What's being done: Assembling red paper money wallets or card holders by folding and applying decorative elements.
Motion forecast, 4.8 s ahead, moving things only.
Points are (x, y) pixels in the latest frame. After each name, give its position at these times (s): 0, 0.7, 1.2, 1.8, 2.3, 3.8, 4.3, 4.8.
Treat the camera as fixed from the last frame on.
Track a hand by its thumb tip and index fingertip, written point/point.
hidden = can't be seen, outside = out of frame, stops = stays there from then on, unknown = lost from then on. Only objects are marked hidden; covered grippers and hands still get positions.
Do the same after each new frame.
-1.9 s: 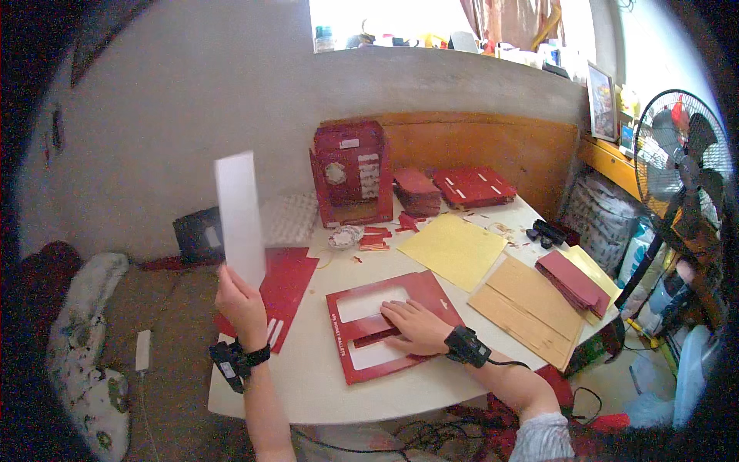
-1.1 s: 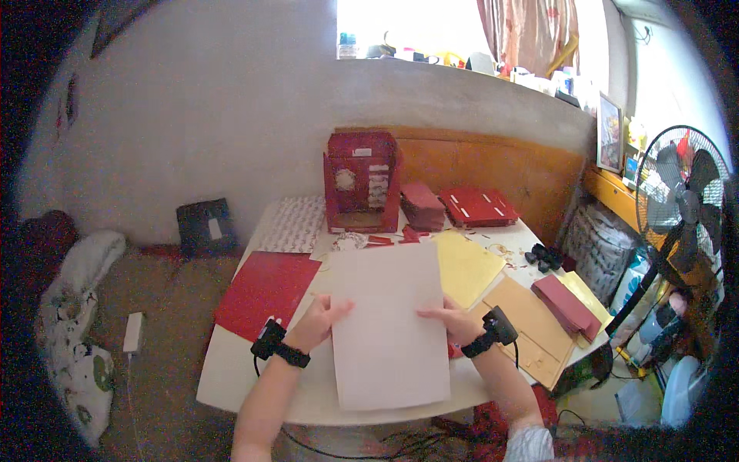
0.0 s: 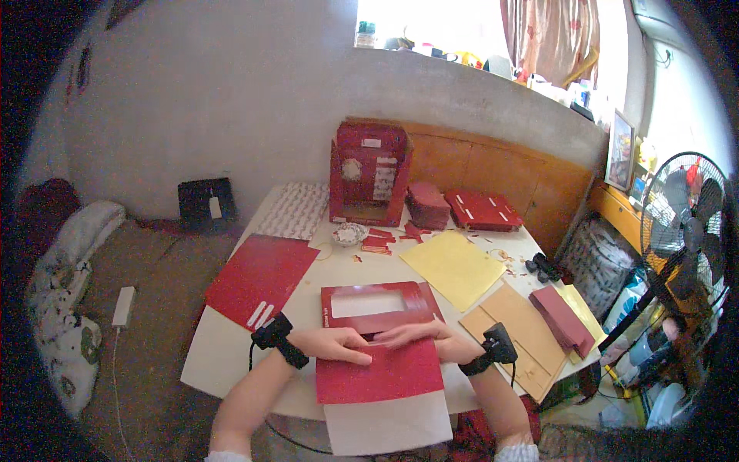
red card wallet sheet with white back: (381, 385) (383, 398) (401, 370) (413, 354) (396, 323) (390, 377) stops
left hand: (370, 364)/(359, 370) (385, 359)/(363, 366) (368, 346)/(340, 351) (356, 317)/(356, 335) (364, 318)/(369, 309) (365, 331)/(372, 351) (369, 352)/(378, 359) (373, 339)/(376, 346)
right hand: (418, 350)/(390, 349) (388, 347)/(383, 351) (424, 314)/(420, 322) (442, 297)/(435, 306) (465, 284)/(438, 283) (436, 347)/(409, 353) (431, 349)/(405, 355) (439, 348)/(408, 353)

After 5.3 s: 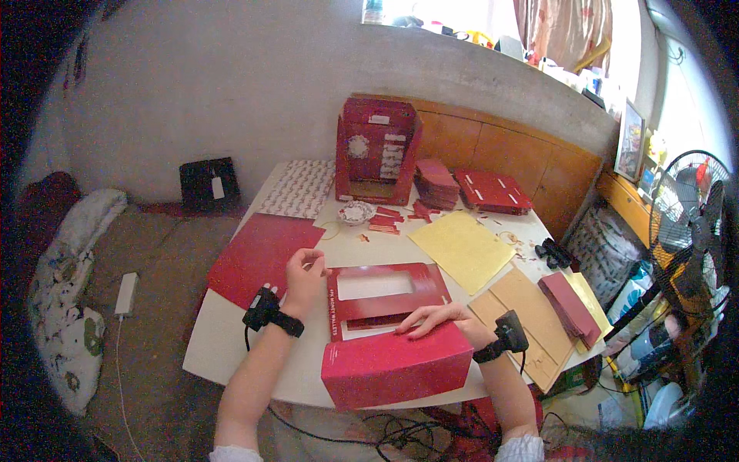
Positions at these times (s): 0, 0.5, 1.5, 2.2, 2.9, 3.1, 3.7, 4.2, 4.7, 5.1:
red card wallet sheet with white back: (396, 364) (395, 359) (396, 355) (383, 373) (410, 342) (410, 343) (422, 330) (441, 330) (401, 293) (402, 301)
left hand: (322, 258)/(322, 255) (334, 270)/(337, 266) (383, 331)/(378, 340) (395, 336)/(393, 351) (374, 323)/(367, 342) (370, 315)/(367, 333) (366, 306)/(360, 332) (378, 309)/(374, 335) (365, 288)/(389, 289) (379, 302)/(394, 297)
right hand: (431, 336)/(417, 337) (430, 334)/(415, 332) (429, 301)/(417, 309) (401, 324)/(405, 336) (440, 293)/(444, 306) (439, 293)/(443, 306) (458, 280)/(449, 289) (453, 277)/(429, 263) (423, 295)/(421, 273) (408, 308)/(411, 284)

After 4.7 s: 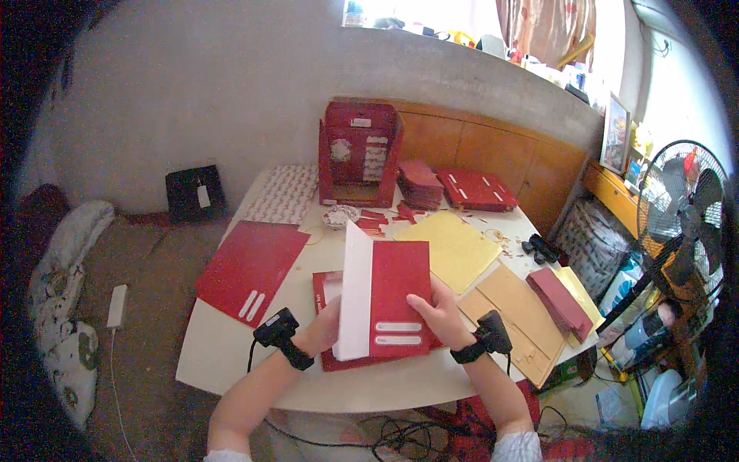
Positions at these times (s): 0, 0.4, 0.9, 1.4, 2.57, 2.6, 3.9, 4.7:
red card wallet sheet with white back: (388, 296) (390, 303) (386, 311) (381, 310) (374, 343) (375, 343) (427, 249) (425, 241)
red card wallet sheet with white back: (252, 270) (252, 270) (252, 270) (252, 270) (252, 270) (252, 270) (248, 262) (236, 255)
left hand: (352, 292)/(376, 292) (366, 305)/(382, 299) (380, 319)/(385, 304) (374, 308)/(383, 302) (374, 310)/(378, 308) (376, 313)/(380, 311) (291, 275)/(271, 262) (254, 250)/(255, 249)
right hand: (410, 296)/(407, 275) (396, 310)/(398, 286) (389, 316)/(403, 287) (397, 311)/(389, 312) (395, 315)/(385, 315) (397, 310)/(388, 312) (435, 255)/(432, 260) (442, 264)/(435, 265)

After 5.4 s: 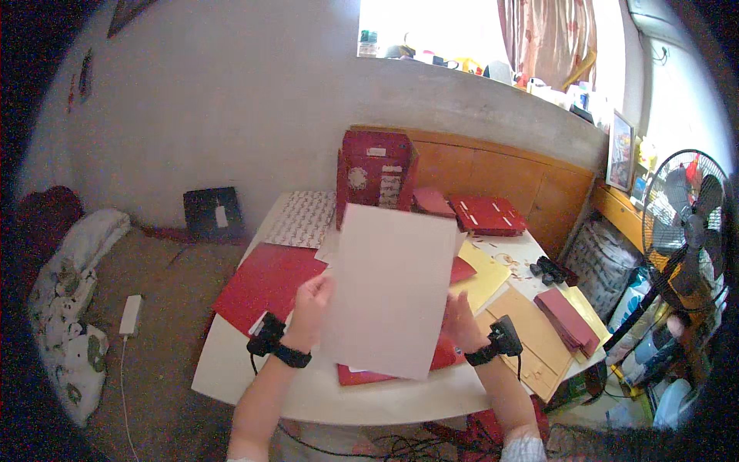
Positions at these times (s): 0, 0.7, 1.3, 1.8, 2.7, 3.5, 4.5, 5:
red card wallet sheet with white back: (390, 291) (397, 358) (396, 390) (396, 383) (388, 401) (407, 379) (428, 355) (408, 317)
left hand: (326, 277)/(337, 284) (360, 313)/(368, 302) (378, 364)/(374, 372) (380, 353)/(376, 364) (394, 352)/(379, 367) (382, 344)/(374, 362) (365, 324)/(364, 343) (372, 325)/(377, 317)
right hand: (451, 293)/(427, 286) (428, 319)/(419, 305) (422, 353)/(402, 354) (420, 321)/(413, 327) (397, 343)/(395, 352) (421, 317)/(419, 325) (445, 294)/(441, 301) (471, 276)/(448, 278)

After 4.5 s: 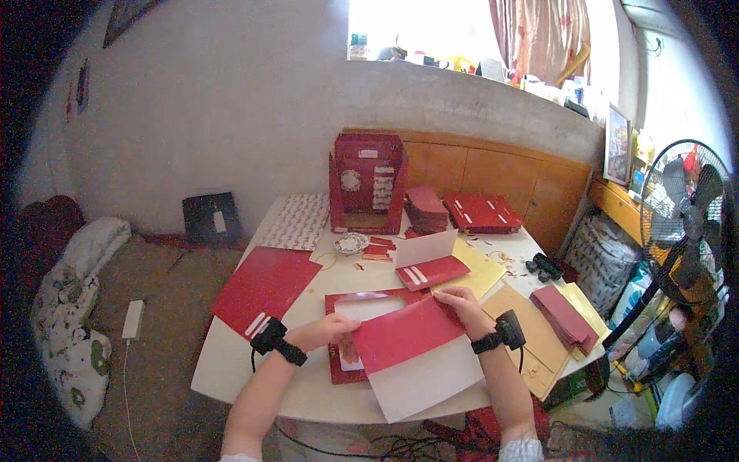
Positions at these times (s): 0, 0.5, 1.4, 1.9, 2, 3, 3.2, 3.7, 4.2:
red card wallet sheet with white back: (417, 353) (395, 316) (389, 310) (395, 342) (396, 343) (383, 370) (378, 376) (387, 368) (399, 358)
left hand: (358, 323)/(358, 342) (364, 325)/(370, 317) (356, 312)/(359, 299) (342, 315)/(361, 305) (340, 317)/(362, 310) (379, 351)/(380, 361) (383, 351)/(385, 365) (376, 345)/(374, 361) (364, 346)/(357, 366)
right hand: (436, 292)/(433, 299) (462, 275)/(439, 277) (422, 312)/(415, 300) (433, 316)/(415, 311) (432, 311)/(414, 311) (417, 312)/(408, 312) (402, 328)/(397, 328) (408, 321)/(404, 327) (429, 306)/(425, 308)

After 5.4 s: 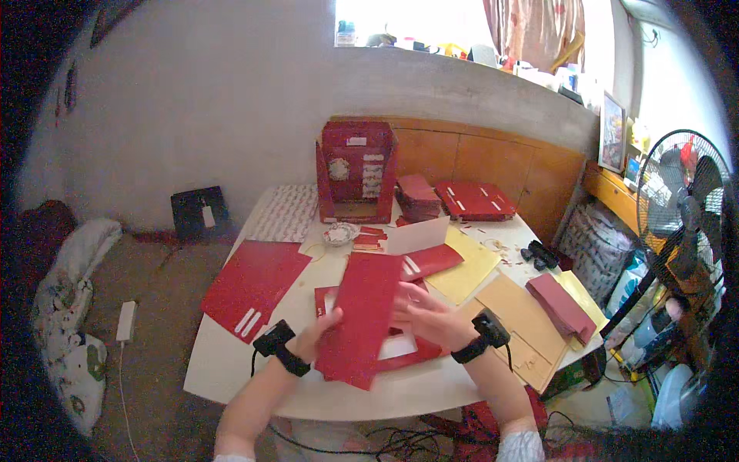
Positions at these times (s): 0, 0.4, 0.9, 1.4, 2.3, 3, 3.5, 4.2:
red card wallet sheet with white back: (360, 320) (364, 319) (358, 315) (370, 315) (370, 324) (369, 322) (356, 302) (353, 298)
left hand: (336, 310)/(364, 311) (333, 289)/(369, 295) (333, 293)/(366, 298) (353, 302)/(379, 300) (366, 312)/(373, 305) (369, 320)/(374, 312) (355, 299)/(359, 296) (350, 294)/(353, 290)
right hand: (413, 307)/(390, 289) (369, 350)/(352, 319) (368, 348)/(356, 317) (360, 351)/(361, 312) (390, 321)/(383, 301) (387, 306)/(386, 310) (440, 260)/(435, 262) (444, 249)/(442, 254)

